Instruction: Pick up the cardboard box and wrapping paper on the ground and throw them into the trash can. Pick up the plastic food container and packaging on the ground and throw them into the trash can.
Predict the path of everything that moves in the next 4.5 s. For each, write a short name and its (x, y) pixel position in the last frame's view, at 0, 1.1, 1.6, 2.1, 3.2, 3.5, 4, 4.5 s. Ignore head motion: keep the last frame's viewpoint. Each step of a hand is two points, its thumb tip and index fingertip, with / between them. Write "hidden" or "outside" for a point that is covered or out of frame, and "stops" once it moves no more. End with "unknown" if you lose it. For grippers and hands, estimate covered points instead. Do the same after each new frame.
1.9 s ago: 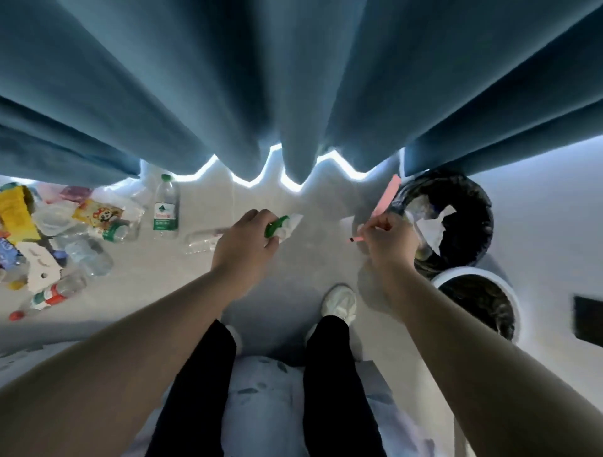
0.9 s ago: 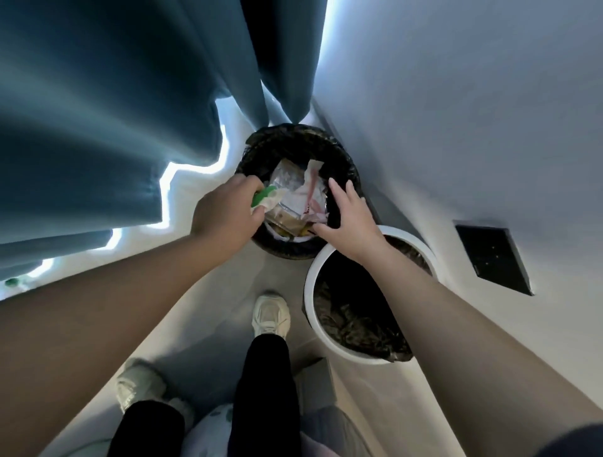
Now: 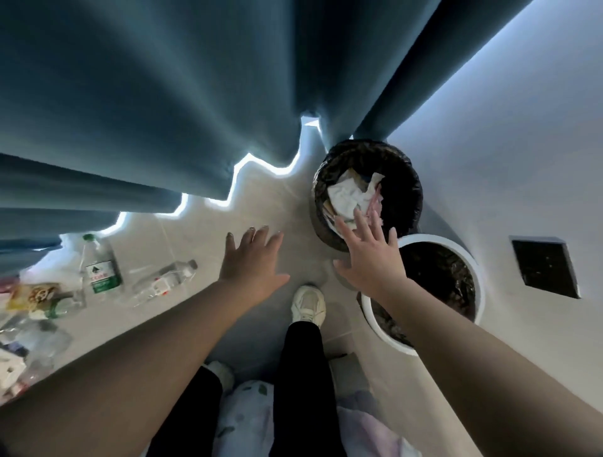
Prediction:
small yellow snack packet: (32, 296) (32, 296) (32, 296) (32, 296) (25, 302) (2, 303) outside outside
left hand: (290, 271)/(280, 227) outside outside outside outside outside outside outside
right hand: (333, 257)/(338, 212) outside outside (36, 320)/(9, 312) (16, 306)/(1, 307) outside outside outside

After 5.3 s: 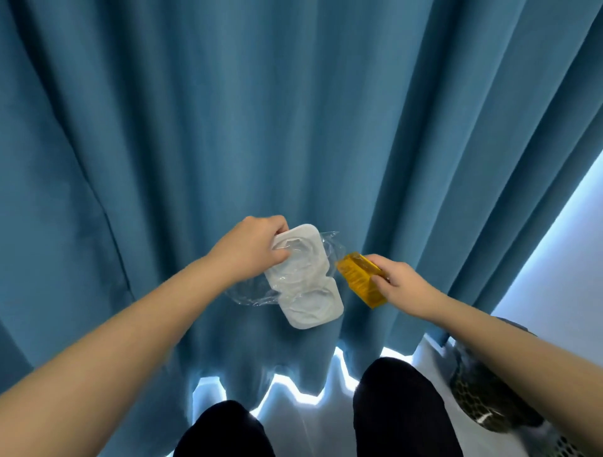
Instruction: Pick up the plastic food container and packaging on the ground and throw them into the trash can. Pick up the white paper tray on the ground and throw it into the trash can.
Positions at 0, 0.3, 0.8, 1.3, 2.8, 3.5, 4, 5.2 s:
white plastic food container with clear film: (304, 277) (325, 254) (455, 284) (499, 332) hidden hidden hidden hidden
small yellow snack packet: (363, 279) (374, 255) (521, 306) (551, 338) hidden hidden hidden hidden
left hand: (289, 249)/(283, 242) (305, 227)/(301, 223) (437, 260)/(431, 257) (485, 311)/(474, 302) (267, 331)/(260, 299) outside outside outside
right hand: (377, 278)/(356, 268) (388, 257)/(368, 245) (531, 307)/(518, 295) (555, 337)/(549, 333) (310, 304)/(298, 271) (113, 439)/(76, 428) (156, 454)/(122, 455) outside

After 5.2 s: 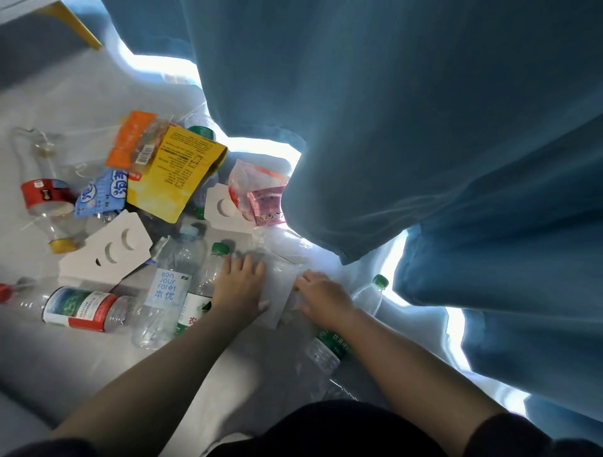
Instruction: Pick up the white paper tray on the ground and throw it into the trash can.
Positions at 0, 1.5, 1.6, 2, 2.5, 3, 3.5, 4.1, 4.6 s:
translucent white paper tray: (274, 290) (329, 265) (359, 272) (568, 326) outside outside outside outside hidden
translucent white paper sheet: (301, 283) (448, 307) (520, 336) outside outside outside outside outside outside
left hand: (272, 298)/(260, 256) (297, 259)/(325, 232) (321, 263)/(356, 235) (488, 284)/(553, 264) outside outside outside outside outside
right hand: (301, 298)/(296, 283) (423, 302)/(444, 303) (464, 310)/(484, 312) outside outside outside outside outside outside

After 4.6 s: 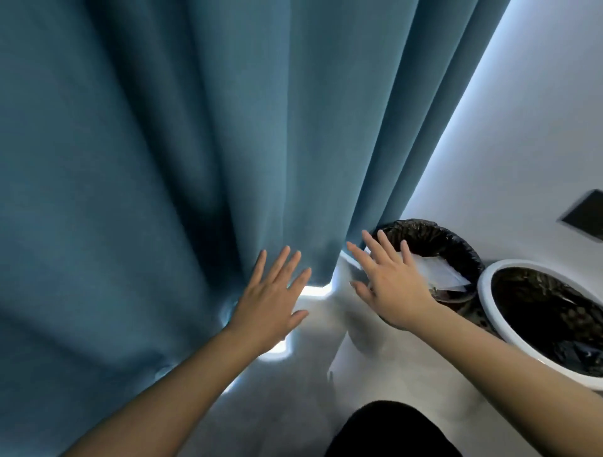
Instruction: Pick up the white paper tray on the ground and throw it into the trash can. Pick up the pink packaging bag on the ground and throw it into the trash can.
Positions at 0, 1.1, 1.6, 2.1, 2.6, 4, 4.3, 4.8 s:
left hand: (300, 319)/(300, 275) outside outside outside outside outside outside outside
right hand: (350, 277)/(349, 239) outside outside outside outside outside outside outside

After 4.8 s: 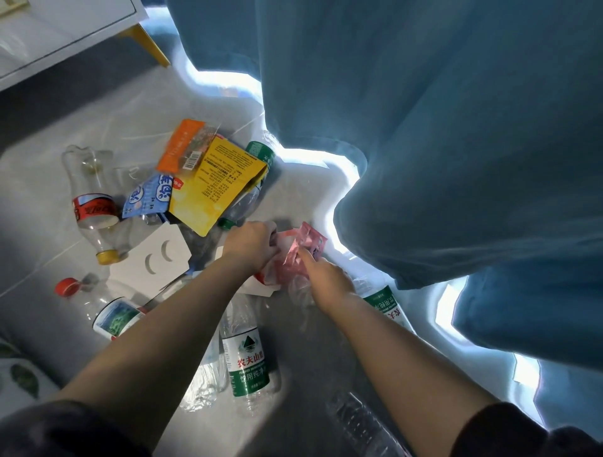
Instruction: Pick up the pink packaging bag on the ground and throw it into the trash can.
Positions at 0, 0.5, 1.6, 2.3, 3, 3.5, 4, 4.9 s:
pink and clear packaging bag: (280, 253) (291, 252) hidden hidden hidden outside outside outside
shiny pink foil wrapper: (305, 249) (318, 262) hidden hidden hidden hidden outside hidden
left hand: (279, 245)/(269, 242) (272, 243)/(263, 245) outside unknown
right hand: (318, 276)/(300, 248) (330, 289)/(318, 274) outside unknown

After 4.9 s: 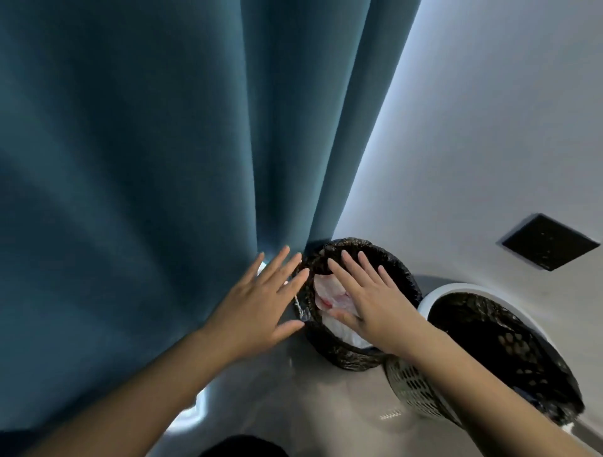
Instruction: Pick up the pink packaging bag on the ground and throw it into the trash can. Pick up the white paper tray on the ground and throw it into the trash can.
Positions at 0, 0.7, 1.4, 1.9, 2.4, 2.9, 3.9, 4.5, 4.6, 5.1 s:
left hand: (301, 321)/(298, 275) outside unknown
right hand: (327, 305)/(331, 255) outside unknown

